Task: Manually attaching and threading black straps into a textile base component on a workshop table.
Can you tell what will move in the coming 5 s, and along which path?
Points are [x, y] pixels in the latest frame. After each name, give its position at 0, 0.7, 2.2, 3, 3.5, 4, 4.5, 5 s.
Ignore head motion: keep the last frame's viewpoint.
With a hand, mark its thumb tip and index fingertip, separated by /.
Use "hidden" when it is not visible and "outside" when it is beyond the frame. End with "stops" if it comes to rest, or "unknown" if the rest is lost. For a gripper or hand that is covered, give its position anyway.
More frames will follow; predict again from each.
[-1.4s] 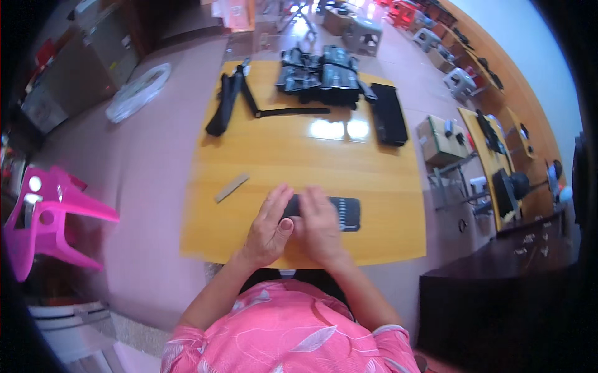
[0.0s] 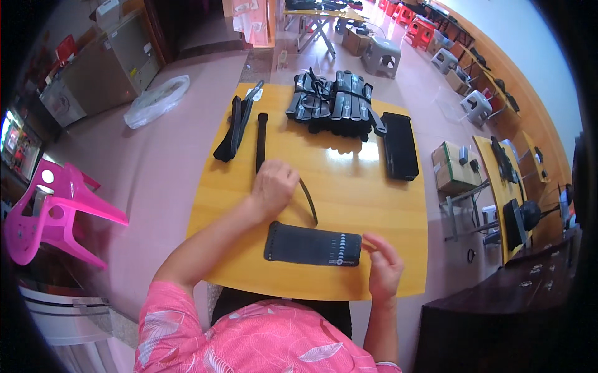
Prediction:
black strap with white logo: [306, 193] [311, 210] [408, 242] [418, 239] [415, 237] [394, 238] [299, 290] [308, 276]
plain black strap: [261, 145] [255, 171] [280, 169] stops
left hand: [292, 187]/[292, 183] [288, 206]/[289, 196] [258, 244]/[259, 227] [260, 247]/[261, 230] [261, 247]/[261, 230] [255, 244]/[254, 225] [261, 291]/[271, 277] [264, 274]/[266, 271]
right hand: [372, 255]/[373, 237] [330, 227]/[334, 224] [406, 263]/[398, 264] [410, 264]/[405, 256] [411, 264]/[406, 262] [393, 275]/[388, 269] [327, 307]/[325, 301] [345, 284]/[342, 283]

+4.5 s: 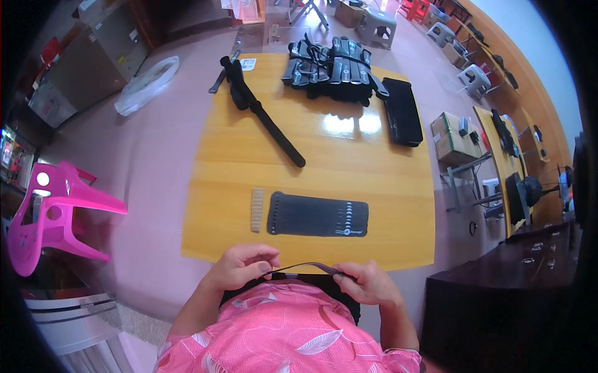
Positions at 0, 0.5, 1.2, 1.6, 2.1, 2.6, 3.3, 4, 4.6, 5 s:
black strap with white logo: [306, 264] [319, 243] [318, 226] [324, 222] [328, 222] [321, 221] [318, 221] [317, 223] [313, 228] [298, 237]
left hand: [267, 267]/[276, 251] [269, 249]/[271, 245] [271, 237]/[269, 235] [270, 236]/[267, 234] [269, 235]/[267, 233] [271, 235]/[268, 233] [268, 235]/[266, 232] [269, 234]/[266, 231] [271, 233]/[266, 230] [264, 237]/[263, 232]
right hand: [337, 281]/[334, 275] [354, 256]/[351, 255] [368, 239]/[367, 240] [367, 238]/[367, 240] [366, 238]/[366, 239] [367, 238]/[368, 239] [365, 237]/[366, 238] [365, 237]/[366, 238] [366, 236]/[369, 237] [368, 237]/[374, 228]

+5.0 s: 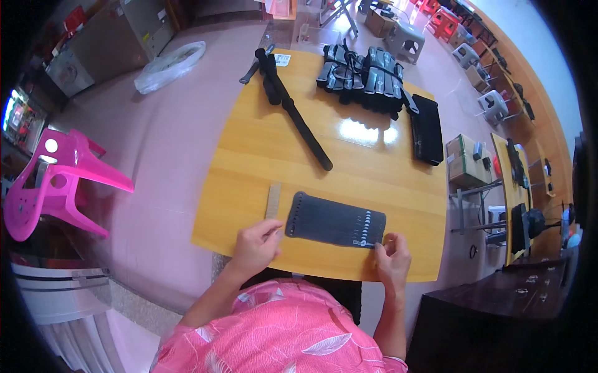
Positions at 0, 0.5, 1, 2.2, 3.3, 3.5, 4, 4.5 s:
small brown cardboard strip: [273, 202] [273, 202] [262, 205] [286, 212] [285, 213] [279, 211] stops
left hand: [280, 235]/[280, 230] [301, 230]/[295, 209] [303, 214]/[308, 190] [287, 226]/[287, 200] [286, 226]/[287, 199] [282, 223]/[278, 190] [339, 232]/[334, 196] [339, 233]/[338, 200]
right hand: [381, 247]/[388, 239] [359, 222]/[362, 207] [339, 225]/[351, 197] unknown

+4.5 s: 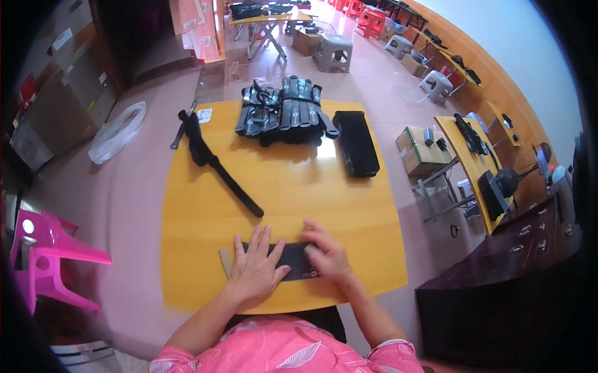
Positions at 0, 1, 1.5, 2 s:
left hand: [290, 269]/[280, 240] [269, 287]/[261, 265] [254, 281]/[255, 268] [249, 251]/[250, 235]
right hand: [308, 249]/[306, 231] [297, 264]/[297, 240] [316, 248]/[319, 237] [317, 257]/[320, 249]

